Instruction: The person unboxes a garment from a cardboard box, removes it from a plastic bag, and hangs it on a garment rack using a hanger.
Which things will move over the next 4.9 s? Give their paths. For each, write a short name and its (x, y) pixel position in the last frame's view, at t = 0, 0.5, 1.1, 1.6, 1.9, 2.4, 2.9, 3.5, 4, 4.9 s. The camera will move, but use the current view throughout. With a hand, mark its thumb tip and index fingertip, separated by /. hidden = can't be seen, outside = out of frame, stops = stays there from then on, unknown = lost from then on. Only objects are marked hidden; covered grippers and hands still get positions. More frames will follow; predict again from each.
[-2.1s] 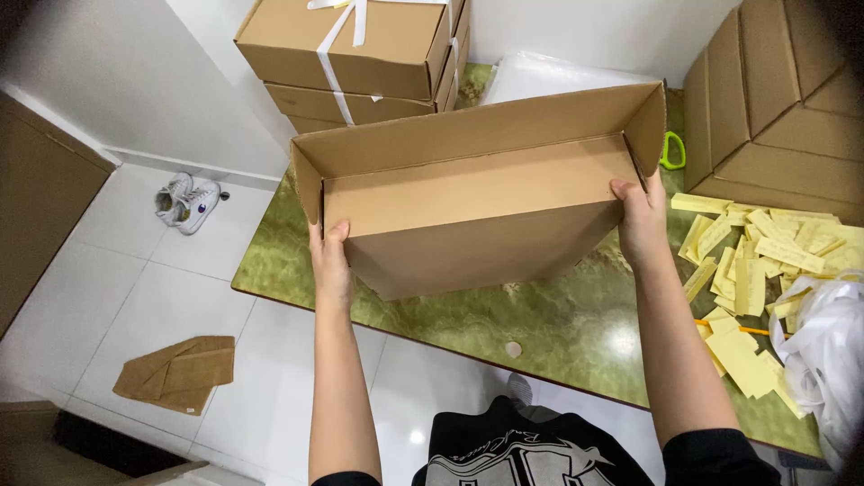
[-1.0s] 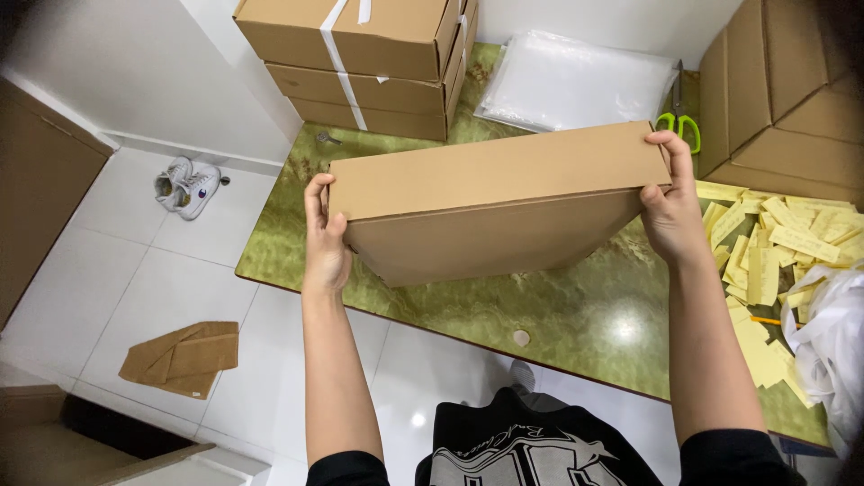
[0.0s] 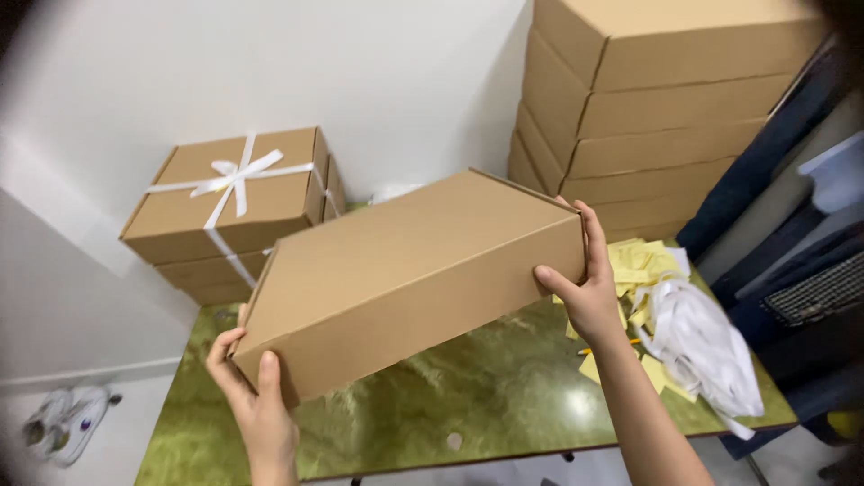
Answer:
plain brown cardboard box: (412, 281) (717, 32) outside outside outside hidden hidden hidden hidden hidden
left hand: (267, 355)/(241, 336) (591, 108)/(535, 84) (681, 28)/outside (661, 11)/outside (656, 25)/outside (517, 296)/(491, 269) (471, 377)/(447, 351) (431, 371)/(415, 341) (322, 274)/(320, 268) (252, 290)/(258, 281)
right hand: (539, 268)/(577, 203) (799, 131)/outside (813, 40)/outside (776, 34)/outside (723, 84)/(784, 46) (620, 223)/(639, 184) (487, 356)/(484, 328) (470, 349)/(470, 330) (391, 311)/(394, 296) (287, 195)/(317, 216)

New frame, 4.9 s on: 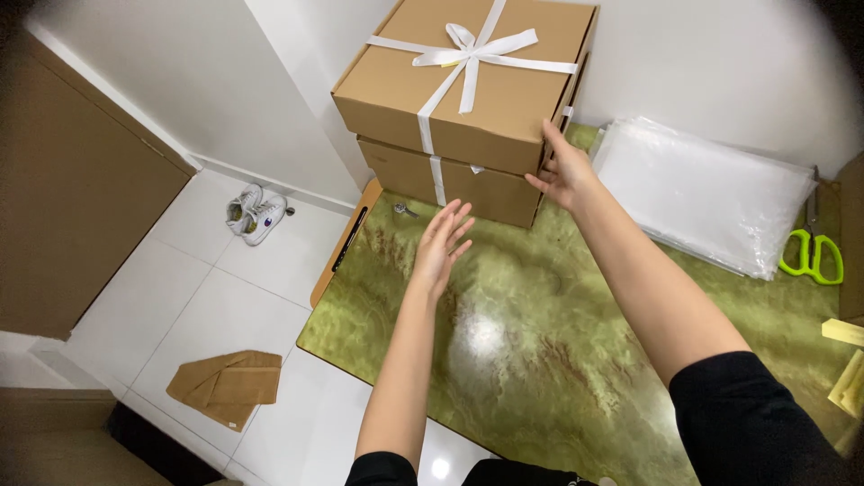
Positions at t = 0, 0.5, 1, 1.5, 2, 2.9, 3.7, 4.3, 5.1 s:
brown cardboard gift box: (466, 78) (491, 134) (561, 286) (559, 315) (542, 332) stops
white ribbon: (471, 54) (501, 127) (572, 298) (562, 321) (558, 323) (558, 323) (558, 323) (558, 323) (543, 344)
yellow paper slip: (450, 63) (512, 159) (583, 267) (576, 303) (576, 308) (595, 305) (789, 419) hidden hidden
left hand: (452, 213)/(459, 200) (372, 231)/(380, 232) (416, 288)/(429, 278) (519, 340)/(482, 295) (541, 345)/(522, 306) (540, 342)/(521, 318) (616, 375)/(611, 343) (598, 364)/(590, 335) (518, 364)/(507, 361)
right hand: (541, 110)/(551, 140) (612, 200)/(612, 187) (740, 373)/(711, 346) (692, 401)/(679, 373) (606, 292)/(600, 276) (628, 298)/(632, 298) (816, 450)/(825, 456) (813, 417)/(805, 408) (552, 372)/(564, 368)

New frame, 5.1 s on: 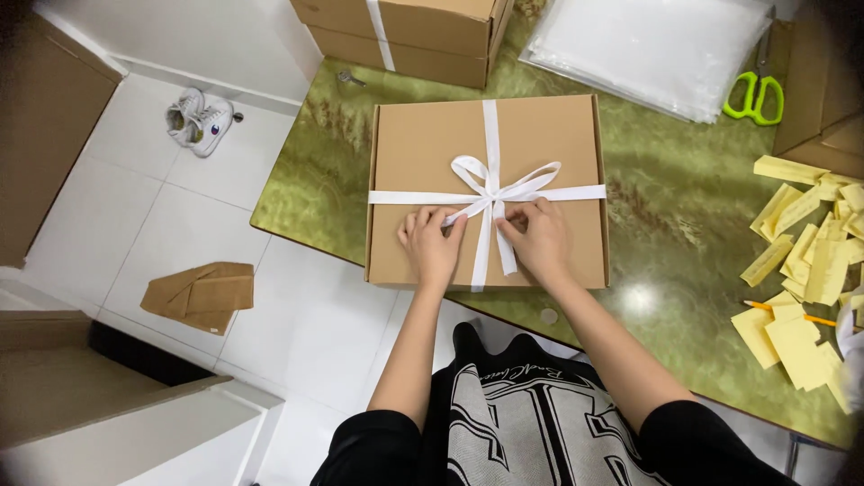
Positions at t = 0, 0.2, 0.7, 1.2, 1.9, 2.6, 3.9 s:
white ribbon: (490, 197) (474, 201) (468, 204) (482, 200) (505, 194) (494, 195) (549, 179)
left hand: (466, 219)/(457, 218) (441, 217)/(436, 215) (322, 232)/(315, 238) (350, 225)/(302, 219) (470, 218)/(464, 200) (470, 223)/(469, 222) (521, 133)/(515, 133)
right hand: (498, 222)/(510, 219) (504, 219)/(513, 219) (509, 219)/(516, 221) (526, 213)/(531, 212) (574, 221)/(584, 217) (490, 228)/(503, 223) (629, 215)/(647, 198)

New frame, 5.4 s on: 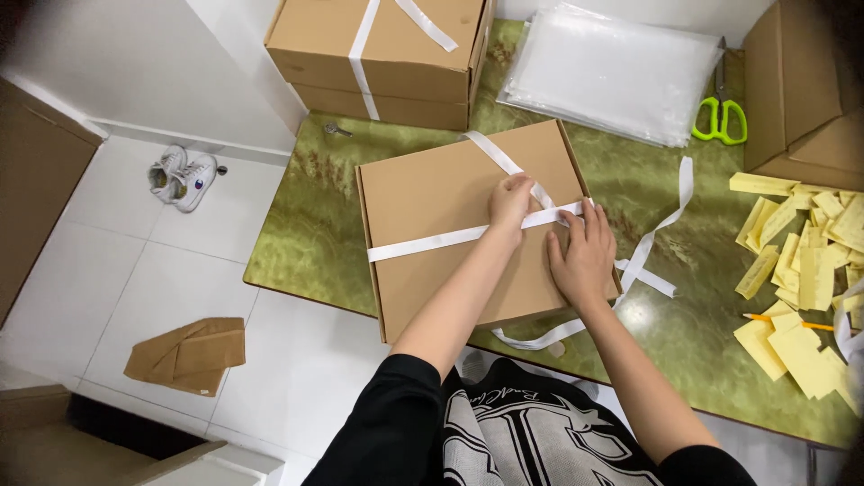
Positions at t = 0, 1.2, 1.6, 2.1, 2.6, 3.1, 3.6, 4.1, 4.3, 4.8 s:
brown cardboard gift box: (483, 229) (483, 229) (483, 229) (482, 231) (484, 246) (513, 258) (526, 266) (559, 316) (584, 339) (600, 294)
white ribbon: (533, 213) (479, 231) (467, 232) (471, 240) (484, 249) (510, 256) (519, 268) (521, 280) (473, 297) (423, 287)
left hand: (535, 180)/(528, 178) (320, 90)/(315, 65) (329, 209)/(323, 202) (396, 270)/(357, 270) (394, 293)/(382, 295) (447, 336)/(413, 352) (515, 281)/(505, 263) (535, 231)/(528, 230) (459, 207)/(458, 210) (293, 194)/(295, 194)
right hand: (550, 234)/(562, 214) (554, 233)/(573, 206) (554, 231)/(565, 214) (567, 226)/(602, 199) (617, 267)/(611, 268) (600, 286)/(614, 295) (610, 295)/(624, 286) (674, 301)/(662, 293) (706, 307)/(679, 305) (740, 304)/(706, 302)

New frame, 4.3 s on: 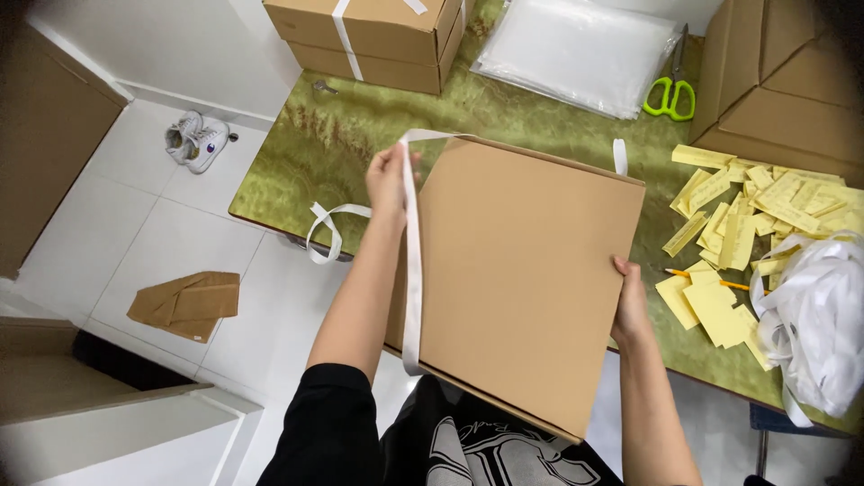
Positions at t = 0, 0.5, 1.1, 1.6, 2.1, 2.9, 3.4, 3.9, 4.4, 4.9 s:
brown cardboard gift box: (513, 281) (527, 240) (478, 140) (471, 144) (467, 180) stops
white ribbon: (412, 229) (373, 222) (363, 209) (352, 228) (325, 276) (342, 291) (308, 304) (304, 341) (307, 358) (333, 359)
left hand: (402, 146)/(403, 151) (262, 125)/(264, 127) (366, 148)/(366, 142) (371, 187)/(375, 199) (362, 228)/(369, 253) (280, 294)/(290, 288) (261, 299)/(259, 298) (282, 349)/(279, 336) (290, 369)/(303, 277) (322, 379)/(367, 368)
right hand: (612, 250)/(598, 255) (635, 245)/(618, 250) (510, 171)/(528, 215) (492, 208)/(494, 250) (419, 225)/(400, 228) (421, 282)/(426, 290) (389, 312)/(415, 328) (344, 321)/(336, 334) (325, 330)/(310, 329) (374, 323)/(349, 292)

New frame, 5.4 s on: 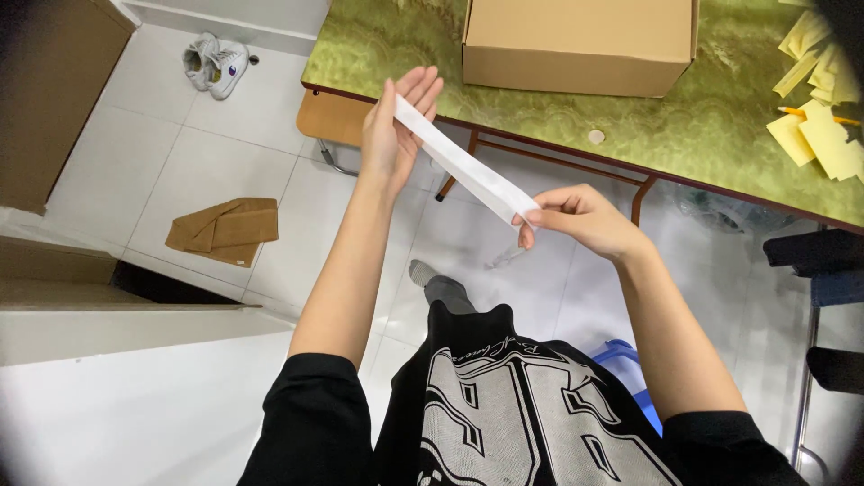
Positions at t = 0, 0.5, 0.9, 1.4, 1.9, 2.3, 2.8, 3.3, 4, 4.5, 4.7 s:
white ribbon: (466, 165) (508, 138) (513, 152) (454, 193) (465, 196) (550, 171) (659, 154) outside outside outside outside
left hand: (389, 81)/(424, 67) (440, 147)/(505, 153) (509, 187)/(550, 206) (447, 125)/(473, 109) (392, 147)/(415, 136) (472, 168)/(517, 182) (623, 162)/(681, 109) outside outside (768, 79)/(769, 81) (715, 98)/(716, 97)
right hand: (525, 217)/(524, 239) (524, 93)/(488, 79) (545, 55)/(511, 62) (498, 201)/(460, 250) (508, 221)/(504, 226) (548, 165)/(533, 159) (646, 157)/(634, 155) outside/(851, 91) outside outside outside

